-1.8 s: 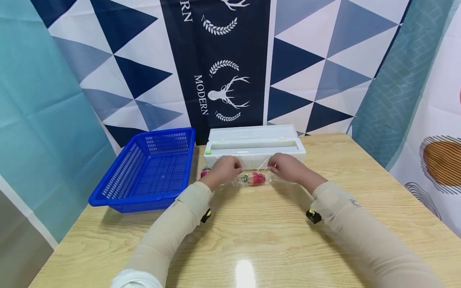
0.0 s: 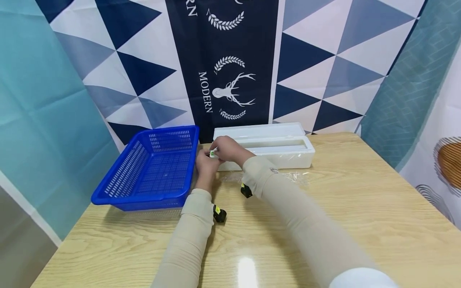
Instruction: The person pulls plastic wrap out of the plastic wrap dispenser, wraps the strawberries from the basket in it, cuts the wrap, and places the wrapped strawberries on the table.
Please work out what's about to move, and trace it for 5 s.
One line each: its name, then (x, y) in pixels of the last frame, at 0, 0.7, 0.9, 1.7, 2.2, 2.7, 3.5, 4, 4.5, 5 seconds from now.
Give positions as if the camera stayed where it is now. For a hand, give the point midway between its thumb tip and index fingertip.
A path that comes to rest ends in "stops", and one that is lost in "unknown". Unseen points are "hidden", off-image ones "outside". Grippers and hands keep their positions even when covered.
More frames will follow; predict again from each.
right hand: (222, 152) (229, 149) (231, 153) (231, 152) (239, 151) (240, 152) (244, 152) (246, 151) (253, 151) (260, 150)

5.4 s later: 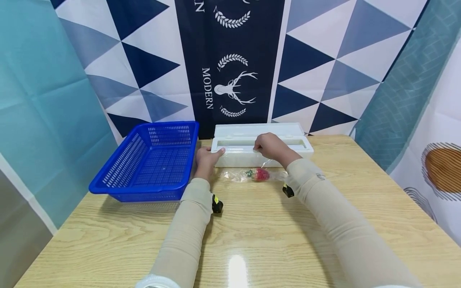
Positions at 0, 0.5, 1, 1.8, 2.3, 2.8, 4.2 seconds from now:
right hand: (263, 149) (269, 150) (278, 150) (286, 150) (290, 150) (292, 150) (304, 149)

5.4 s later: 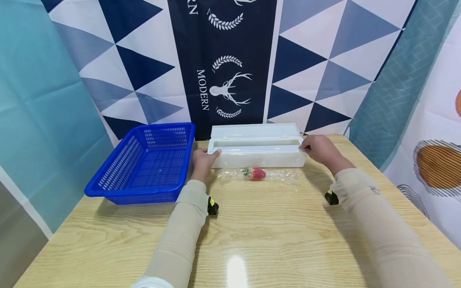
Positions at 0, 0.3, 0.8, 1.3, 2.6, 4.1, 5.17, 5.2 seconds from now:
red strawberry: (256, 174) (256, 174) (256, 174) (256, 174) (257, 184) (260, 190) stops
clear plastic wrap sheet: (256, 168) (256, 168) (256, 168) (257, 169) (257, 189) stops
left hand: (222, 151) (222, 149) (227, 149) (232, 155) (246, 185) (259, 187) (233, 199) (231, 199)
right hand: (310, 149) (305, 149) (291, 165) (299, 162) (286, 183) (276, 185) (296, 195) (297, 195)

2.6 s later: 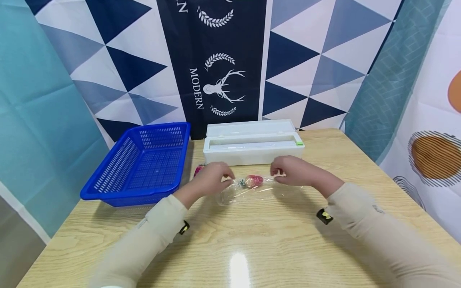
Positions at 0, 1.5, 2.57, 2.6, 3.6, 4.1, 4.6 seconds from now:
clear plastic wrap sheet: (253, 186) (256, 188) (253, 188) (253, 188) (266, 189) (265, 187) (261, 176)
left hand: (242, 183) (255, 184) (229, 197) (227, 197) (268, 187) (265, 190) (267, 179)
right hand: (281, 180) (271, 182) (292, 191) (293, 191) (289, 182) (284, 181) (276, 175)

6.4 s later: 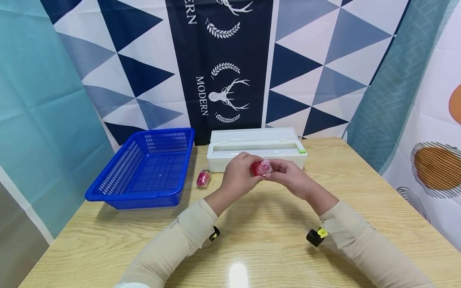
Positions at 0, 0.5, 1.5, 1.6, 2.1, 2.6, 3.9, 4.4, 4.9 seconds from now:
red strawberry: (260, 168) (260, 170) (259, 166) (258, 166) (259, 168) (255, 170) (256, 184) (252, 183) (240, 183)
clear plastic wrap sheet: (264, 167) (263, 169) (259, 166) (258, 166) (259, 168) (255, 170) (258, 184) (255, 183) (243, 183)
left hand: (270, 170) (270, 171) (255, 166) (257, 167) (263, 164) (262, 168) (267, 185) (262, 186) (250, 187)
right hand: (271, 169) (272, 168) (275, 165) (275, 165) (276, 165) (271, 168) (269, 180) (270, 177) (267, 183)

